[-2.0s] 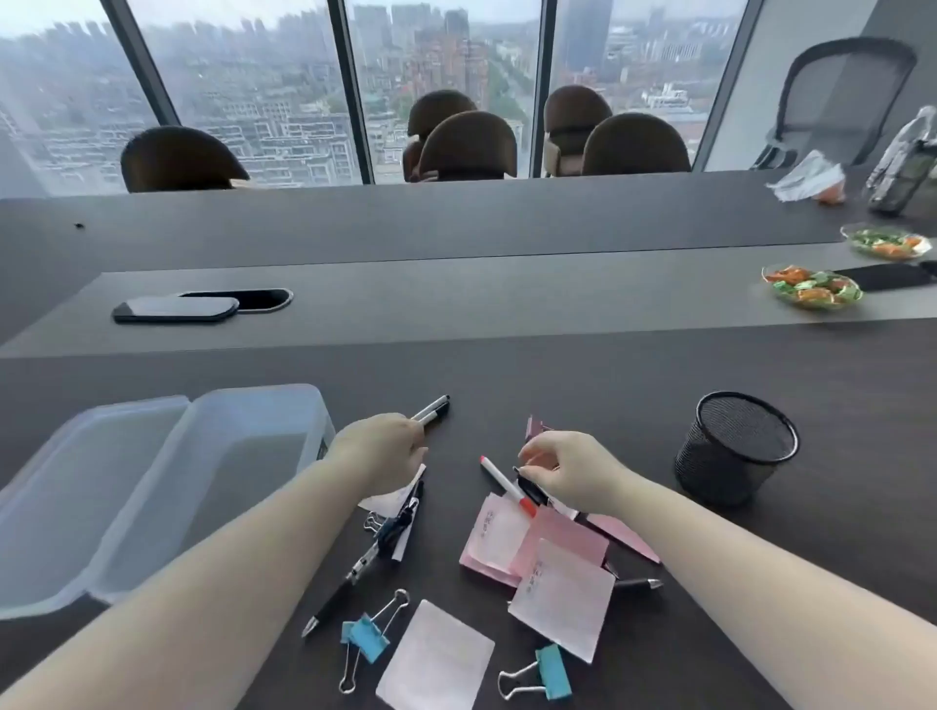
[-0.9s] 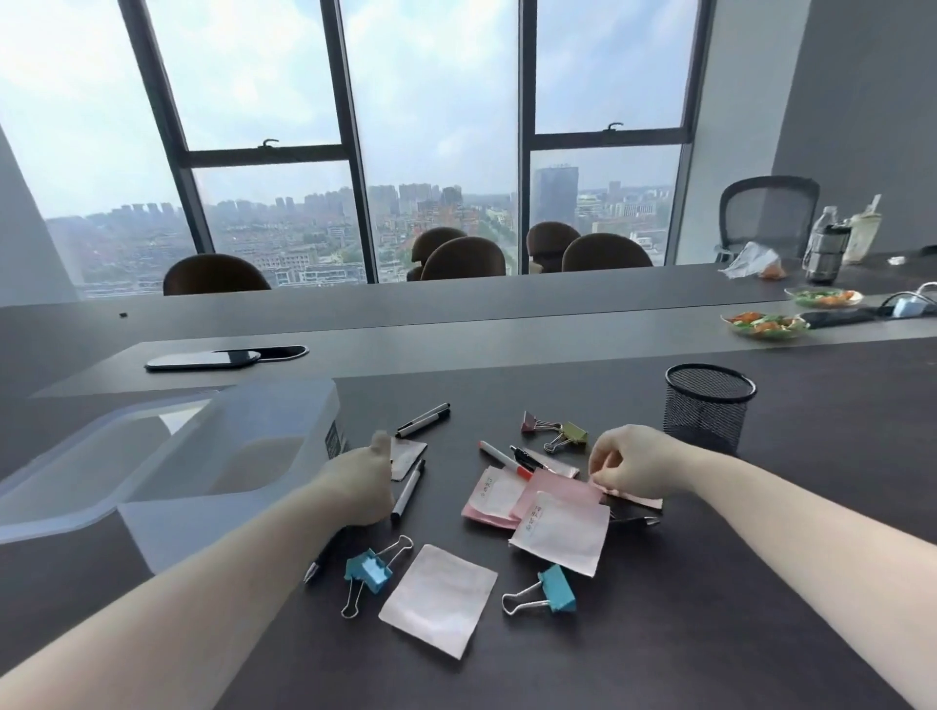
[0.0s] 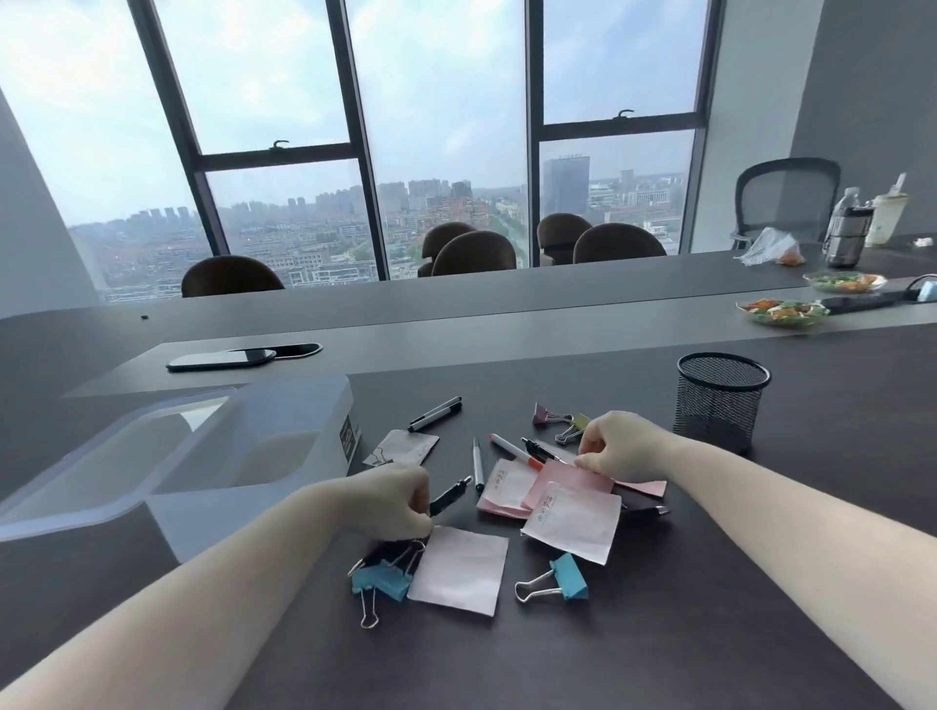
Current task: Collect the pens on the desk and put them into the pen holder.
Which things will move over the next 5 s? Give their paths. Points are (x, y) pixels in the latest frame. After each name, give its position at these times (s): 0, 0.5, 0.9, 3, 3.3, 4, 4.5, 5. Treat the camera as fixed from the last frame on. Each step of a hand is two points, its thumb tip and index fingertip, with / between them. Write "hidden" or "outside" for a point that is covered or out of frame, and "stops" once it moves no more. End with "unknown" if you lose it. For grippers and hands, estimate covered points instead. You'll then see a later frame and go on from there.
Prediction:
black retractable pen: (432, 508) (485, 437) (552, 433) (386, 376) (370, 368) (409, 366) (500, 444) (527, 479)
gray pen with black cap: (435, 414) (435, 414) (435, 414) (435, 414) (435, 414) (448, 388) (549, 415) (584, 422)
red and white pen: (517, 452) (517, 452) (517, 452) (459, 405) (436, 393) (456, 389) hidden hidden
black capped pen: (540, 452) (540, 452) (540, 452) hidden (437, 399) (460, 394) (560, 405) (597, 414)
bright pink sticky note: (641, 486) (633, 476) (642, 464) stops
left hand: (425, 515)/(423, 510) (488, 436)/(481, 447) (527, 443)/(545, 446) (389, 387)/(388, 399) (382, 367)/(387, 396) (416, 371)/(416, 393) (507, 481)/(502, 487) (527, 532)/(526, 522)
right hand: (574, 457)/(582, 458) (594, 445)/(590, 448) (594, 437)/(590, 444) (471, 411)/(473, 422) (457, 397)/(447, 398) (466, 386)/(463, 387) (550, 430)/(577, 424) (586, 438)/(614, 433)

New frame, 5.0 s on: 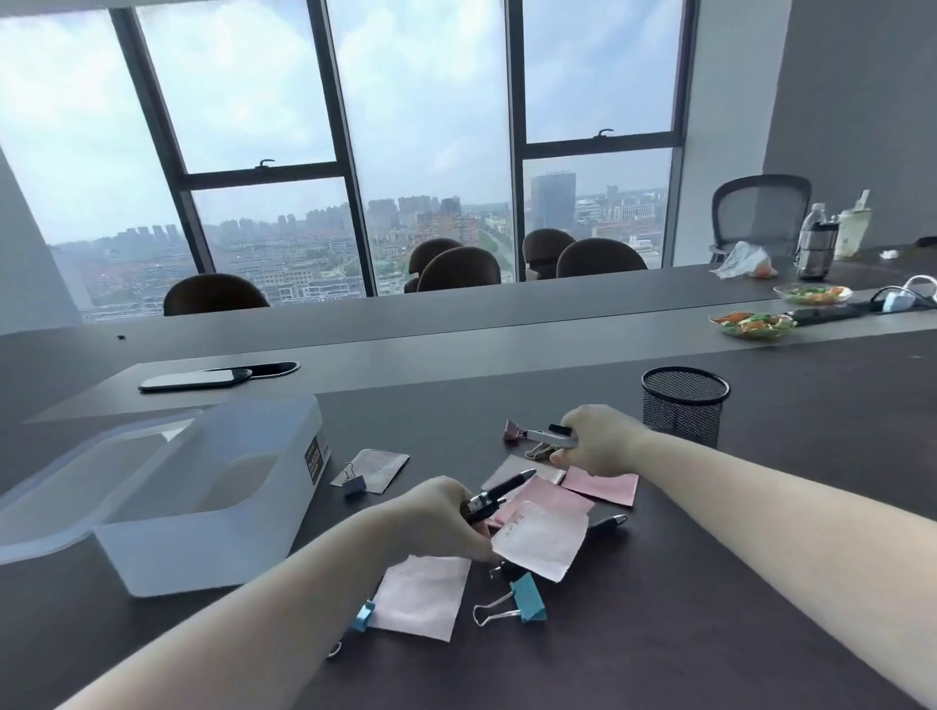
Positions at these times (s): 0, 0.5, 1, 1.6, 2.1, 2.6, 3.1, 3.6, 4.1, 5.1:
black retractable pen: (490, 498) (517, 478) (575, 491) (559, 471) (549, 485) (475, 405) (414, 405) (416, 418) (422, 417) (643, 308)
gray pen with black cap: (549, 438) (551, 436) (582, 434) (575, 436) (571, 436) (552, 427) (519, 405) (516, 436) (518, 434) (702, 339)
red and white pen: hidden hidden hidden hidden hidden hidden (529, 398) (505, 434) (506, 433) hidden
black capped pen: (561, 430) (562, 427) (590, 425) (583, 428) (581, 426) (564, 419) (537, 408) (527, 434) (529, 432) (704, 324)
black pen with silver tip: (597, 528) (597, 528) (597, 528) (597, 528) (552, 548) (485, 412) (429, 419) (431, 422) (433, 420) (649, 315)
pink sticky notes with writing: (542, 536) (555, 540) (574, 545) (545, 497) (476, 490) stops
left hand: (490, 552)/(488, 542) (551, 537)/(524, 510) (610, 548)/(556, 501) (529, 487)/(532, 452) (566, 541)/(536, 529) (503, 418)/(488, 446) (463, 416)/(438, 438) (459, 421)/(439, 440) (455, 422)/(443, 443) (684, 309)/(660, 332)
right hand: (551, 454)/(577, 449) (552, 448)/(578, 445) (584, 449)/(608, 445) (579, 448)/(599, 445) (571, 448)/(592, 441) (546, 443)/(578, 440) (484, 407)/(509, 429) (477, 441)/(506, 440) (479, 428)/(512, 445) (670, 336)/(681, 347)

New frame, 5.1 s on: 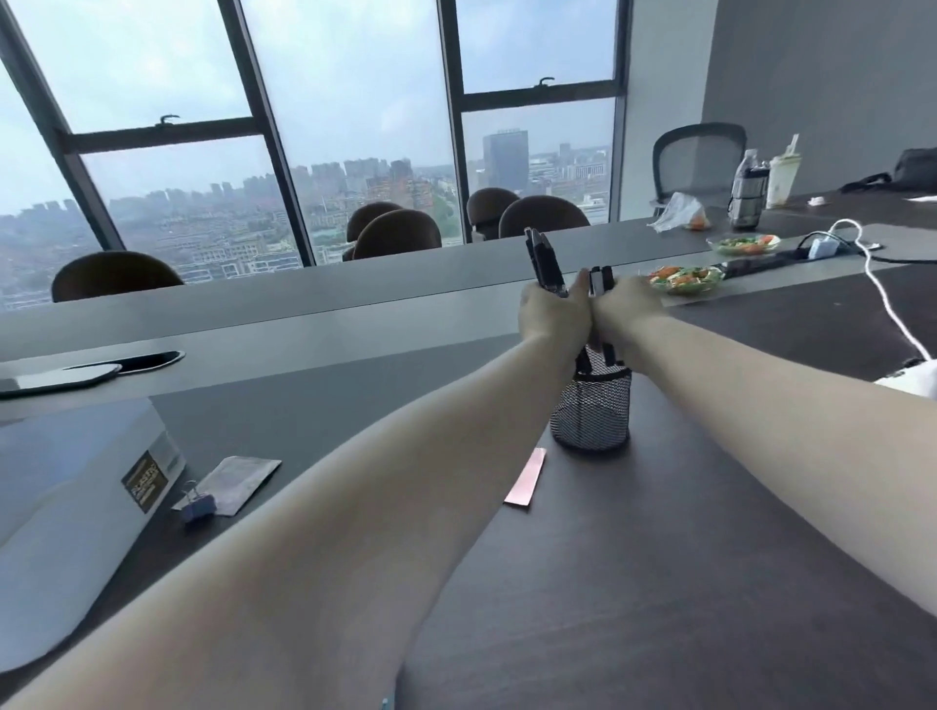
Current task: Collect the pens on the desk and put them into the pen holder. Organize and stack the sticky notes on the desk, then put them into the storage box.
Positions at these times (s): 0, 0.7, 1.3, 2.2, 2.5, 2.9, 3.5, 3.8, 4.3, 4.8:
pale sticky note with writing: (231, 483) (231, 483) (231, 483) (231, 483) (230, 491) (235, 490) (215, 471) (234, 486) (263, 525) (232, 513)
bright pink sticky note: (526, 477) (526, 477) (526, 477) (511, 474) (504, 481) (478, 460) (425, 427) (408, 478) (413, 505) (403, 498)
pink sticky notes with writing: (348, 500) (348, 500) (348, 500) (348, 500) (348, 500) (348, 500) (348, 500) (348, 500) (300, 540) (287, 474)
small pile of pink sticky notes: (367, 515) (367, 515) (367, 515) (367, 515) (367, 515) (367, 515) (367, 515) (367, 515) (367, 515) (311, 487)
left hand: (586, 265)/(565, 293) (552, 263)/(524, 274) (309, 378)/(308, 385) (259, 467)/(248, 455) (255, 467)/(220, 437) (293, 472)/(235, 462) (246, 439)/(237, 442) (288, 460)/(263, 435) (317, 520)/(249, 491) (261, 480)/(238, 485)
right hand: (575, 297)/(584, 310) (563, 286)/(563, 291) (420, 333)/(416, 333) (454, 488)/(480, 462) (465, 499)/(488, 470) (419, 471)/(437, 454) (367, 412)/(393, 390) (354, 468)/(380, 433) (353, 503)/(399, 436) (367, 484)/(381, 455)

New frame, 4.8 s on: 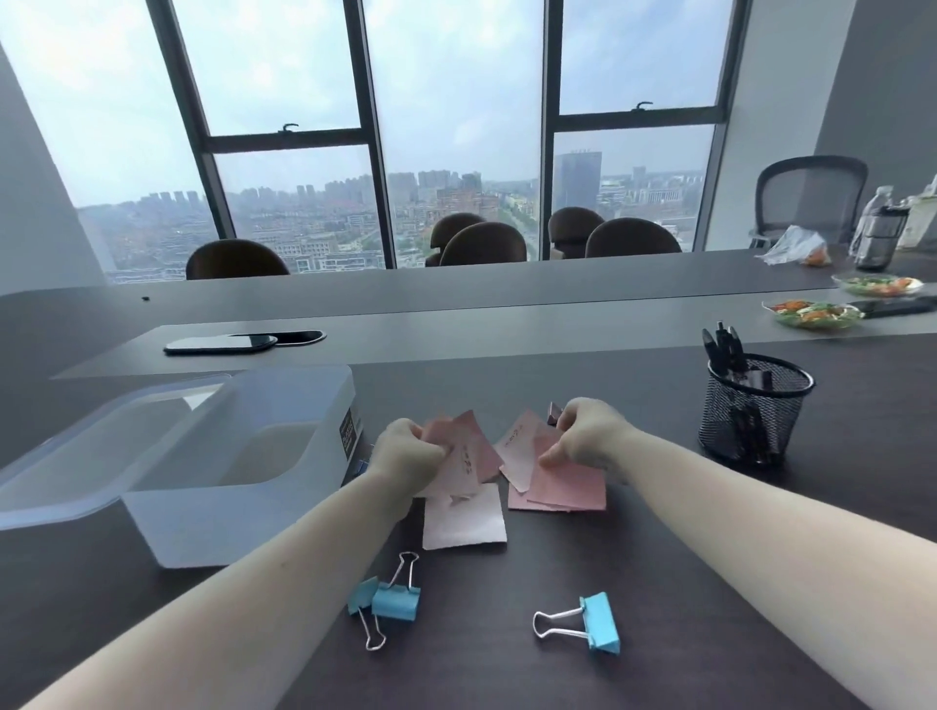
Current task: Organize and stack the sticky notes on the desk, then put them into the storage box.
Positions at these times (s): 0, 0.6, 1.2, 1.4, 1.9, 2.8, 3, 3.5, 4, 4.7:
pale sticky note with writing: (455, 466) (430, 500) (443, 468) (452, 435) hidden hidden hidden hidden hidden hidden
bright pink sticky note: (568, 482) (569, 456) (551, 457) (539, 452) (503, 456) (490, 436) stops
pink sticky notes with writing: (474, 444) (465, 485) (473, 455) (459, 408) hidden hidden hidden hidden hidden hidden
small pile of pink sticky notes: (524, 454) (534, 413) (515, 409) (510, 405) hidden hidden hidden hidden hidden hidden
left hand: (446, 446)/(433, 447) (444, 477)/(432, 475) (441, 454)/(425, 400) (440, 448)/(456, 422) (477, 471)/(490, 424) (458, 382)/(471, 402) (465, 390)/(479, 395) (452, 376)/(434, 369) (457, 385)/(469, 407) (465, 383)/(474, 408)
right hand: (540, 463)/(555, 440) (554, 423)/(562, 411) (529, 424)/(549, 414) (525, 423)/(539, 413) (481, 441)/(502, 391) (498, 453)/(494, 404) (501, 457)/(483, 403) (501, 457)/(492, 420) (482, 461)/(500, 382) (503, 442)/(507, 372)

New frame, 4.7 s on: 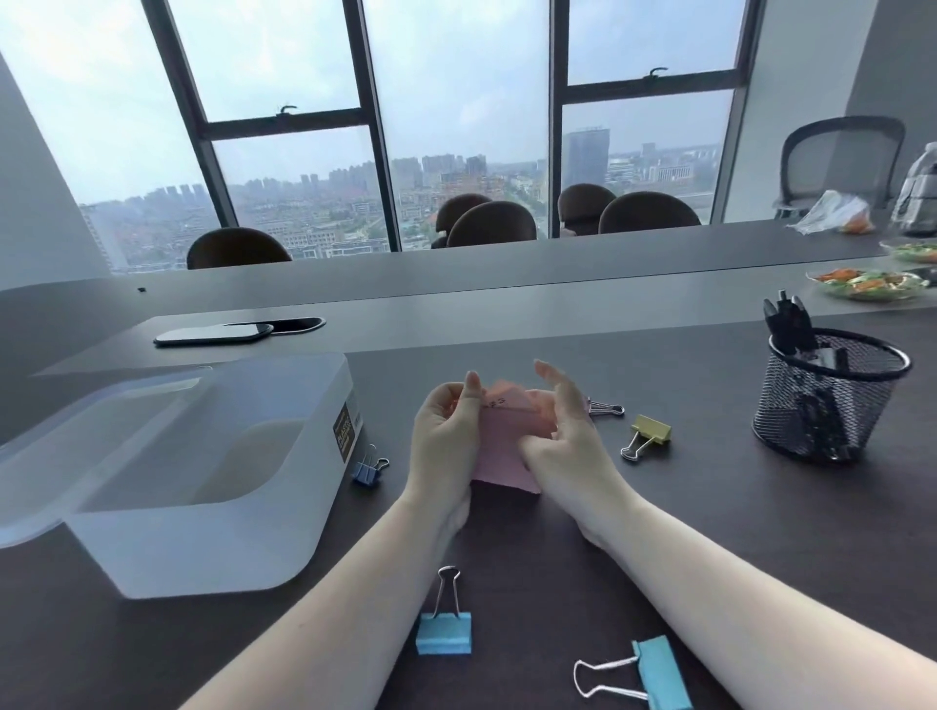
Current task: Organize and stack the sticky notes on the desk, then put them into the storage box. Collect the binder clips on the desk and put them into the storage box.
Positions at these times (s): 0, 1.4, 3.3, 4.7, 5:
bright pink sticky note: (508, 444) (504, 431) (278, 419) (262, 438) (262, 438)
left hand: (478, 371)/(490, 401) (487, 452)/(493, 399) (242, 400)/(247, 397) (435, 407)/(415, 391) (424, 439)/(403, 429)
right hand: (525, 440)/(528, 357) (535, 366)/(519, 382) (403, 372)/(411, 401) (572, 419)/(586, 379) (579, 422)/(590, 397)

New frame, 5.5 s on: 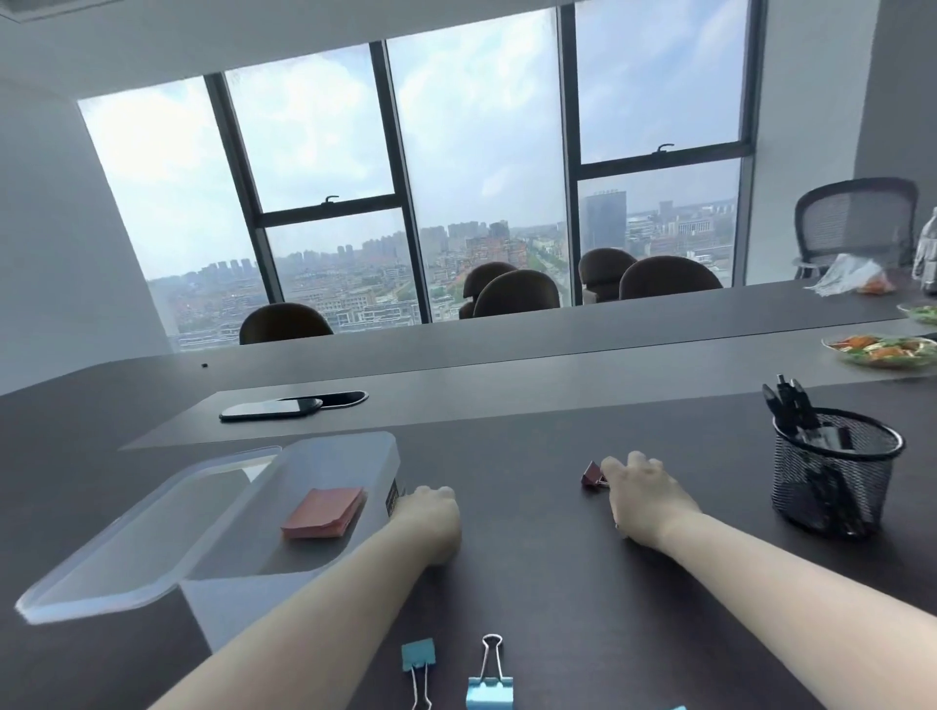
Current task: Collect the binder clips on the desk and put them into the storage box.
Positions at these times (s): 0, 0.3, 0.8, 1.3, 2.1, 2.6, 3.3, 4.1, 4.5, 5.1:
large teal binder clip: hidden hidden outside outside outside (635, 688) (598, 624) (403, 478) (300, 494) hidden
light blue binder clip: (490, 691) (490, 691) (490, 691) (490, 691) (490, 691) (490, 691) (476, 708) (317, 467) (278, 508) hidden
left hand: (437, 525)/(435, 502) (440, 513)/(436, 503) (455, 519)/(432, 526) (466, 536)/(440, 558) (429, 634)/(419, 619) (420, 633)/(422, 660) (492, 667)/(477, 675) (330, 431)/(318, 442) (268, 473)/(253, 486) (304, 513)/(275, 508)
right hand: (628, 490)/(609, 480) (613, 472)/(593, 453) (573, 486)/(587, 486) (612, 533)/(624, 528) outside/(626, 694) outside/(645, 687) (600, 672)/(602, 626) (378, 505)/(406, 490) (297, 499)/(311, 495) (302, 535)/(309, 520)

